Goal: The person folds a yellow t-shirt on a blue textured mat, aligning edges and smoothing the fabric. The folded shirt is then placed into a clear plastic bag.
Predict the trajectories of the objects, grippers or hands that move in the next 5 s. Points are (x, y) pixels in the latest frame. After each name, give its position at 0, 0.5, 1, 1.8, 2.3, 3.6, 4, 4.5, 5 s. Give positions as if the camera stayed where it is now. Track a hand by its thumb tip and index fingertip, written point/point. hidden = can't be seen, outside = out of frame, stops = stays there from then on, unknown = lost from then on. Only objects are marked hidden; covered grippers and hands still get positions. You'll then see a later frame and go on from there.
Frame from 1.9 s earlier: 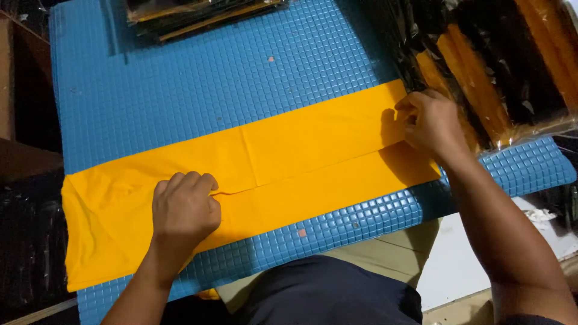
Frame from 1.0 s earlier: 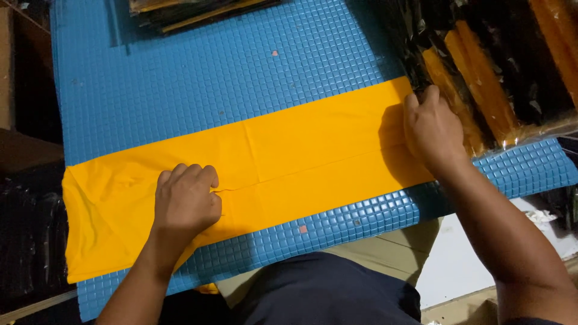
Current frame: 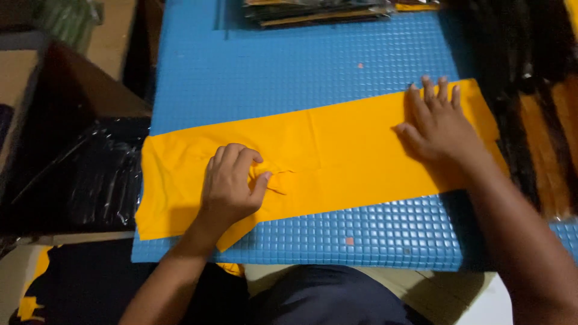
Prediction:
left hand: (266, 177)/(258, 163) (178, 179)/(158, 179) (201, 200)/(178, 194) (147, 169)/(144, 153) (142, 145)/(149, 140) (144, 147)/(149, 141) (187, 152)/(182, 139) (192, 159)/(175, 144) (191, 197)/(175, 193)
right hand: (398, 126)/(413, 85) (266, 206)/(257, 173) (280, 183)/(267, 179) (218, 244)/(221, 239) (216, 240)/(218, 228) (194, 236)/(200, 230) (203, 240)/(203, 236) (203, 252)/(205, 245) (271, 193)/(263, 170)

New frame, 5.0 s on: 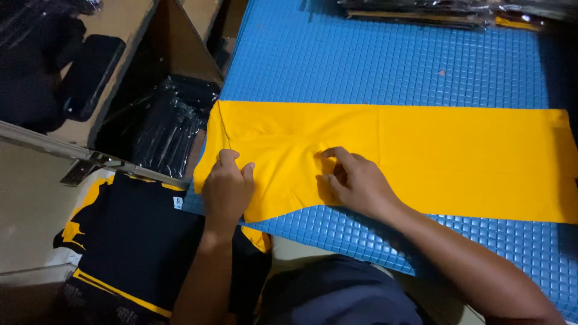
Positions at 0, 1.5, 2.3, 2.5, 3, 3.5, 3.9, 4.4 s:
left hand: (250, 164)/(236, 156) (257, 202)/(249, 183) (287, 138)/(261, 112) (264, 129)/(236, 109) (305, 140)/(295, 112) (371, 159)/(357, 124) (355, 144)/(340, 117) (409, 154)/(394, 121)
right hand: (328, 177)/(324, 154) (329, 188)/(328, 169) (301, 146)/(302, 112) (299, 149)/(303, 112) (309, 144)/(310, 110) (376, 145)/(383, 107) (376, 156)/(385, 113) (444, 138)/(459, 103)

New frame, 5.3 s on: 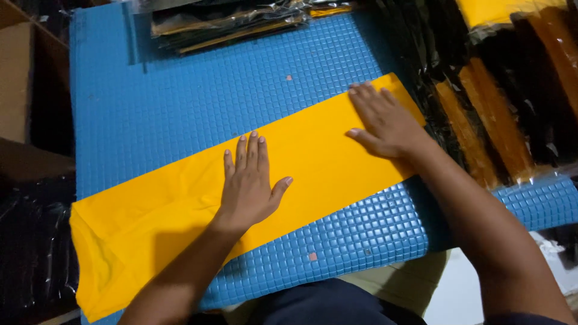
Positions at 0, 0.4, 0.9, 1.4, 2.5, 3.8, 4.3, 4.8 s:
yellow t-shirt: (267, 183) (270, 183) (269, 185) (269, 186) (274, 185) (267, 196) (269, 195) (274, 188)
left hand: (287, 176)/(264, 141) (290, 178)/(261, 140) (210, 190)/(181, 164) (128, 202)/(89, 186) (135, 220)/(124, 207) (205, 268)/(148, 241) (168, 259)/(133, 230) (133, 231)/(100, 229)
right hand: (347, 133)/(346, 92) (346, 129)/(358, 82) (328, 145)/(338, 99) (323, 145)/(334, 99) (194, 319)/(178, 298) (194, 277)/(159, 216) (204, 285)/(158, 226) (205, 282)/(157, 226)

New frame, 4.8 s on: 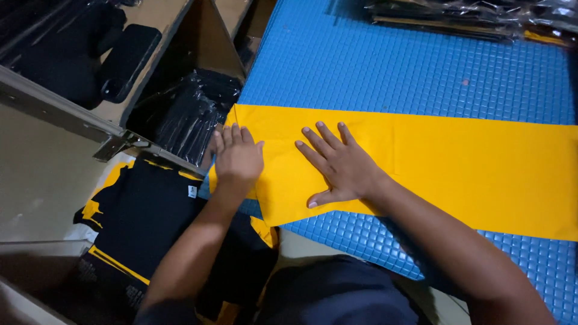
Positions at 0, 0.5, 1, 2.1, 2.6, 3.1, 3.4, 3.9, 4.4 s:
left hand: (262, 141)/(242, 127) (258, 140)/(240, 121) (274, 137)/(277, 115) (269, 130)/(262, 130) (272, 116)/(267, 118) (288, 113)/(276, 108) (362, 197)/(341, 174) (360, 196)/(354, 190) (358, 191)/(358, 192)
right hand: (307, 206)/(295, 143) (309, 207)/(295, 145) (262, 230)/(269, 224) (349, 123)/(339, 123) (348, 124)/(346, 126) (350, 124)/(347, 123) (348, 125)/(347, 122) (349, 123)/(348, 121) (350, 120)/(348, 119)

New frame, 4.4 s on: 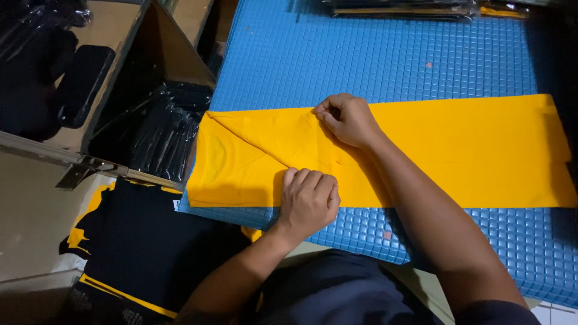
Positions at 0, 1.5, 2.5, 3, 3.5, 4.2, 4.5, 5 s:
left hand: (335, 185)/(334, 187) (230, 121)/(225, 118) (239, 121)/(232, 122) (230, 120)/(224, 114) (266, 138)/(242, 121) (253, 136)/(220, 118) (289, 144)/(271, 121) (295, 144)/(274, 119)
right hand: (320, 115)/(318, 115) (302, 133)/(310, 113) (328, 113)/(334, 112) (333, 109)/(336, 108) (284, 156)/(280, 130) (283, 164)/(285, 125) (284, 167)/(287, 125) (333, 162)/(341, 107)

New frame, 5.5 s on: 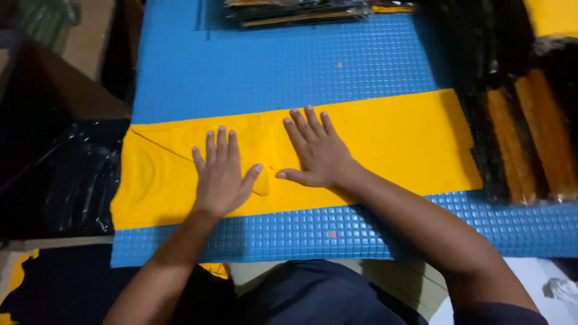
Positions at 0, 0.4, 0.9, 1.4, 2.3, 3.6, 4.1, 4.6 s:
yellow t-shirt: (305, 159) (303, 157) (298, 148) (281, 136) (284, 139) (288, 139) stops
left hand: (259, 164)/(233, 134) (261, 151)/(240, 119) (246, 126)/(241, 99) (326, 170)/(341, 141) (433, 248)/(434, 207) (366, 208)/(357, 192) (360, 208)/(353, 191) (355, 207)/(350, 190)
right hand: (278, 174)/(285, 122) (311, 173)/(329, 121) (369, 189)/(394, 142) (417, 161)/(435, 146) (433, 160)/(442, 132) (405, 134)/(409, 136) (394, 131)/(399, 130) (388, 129)/(391, 128)

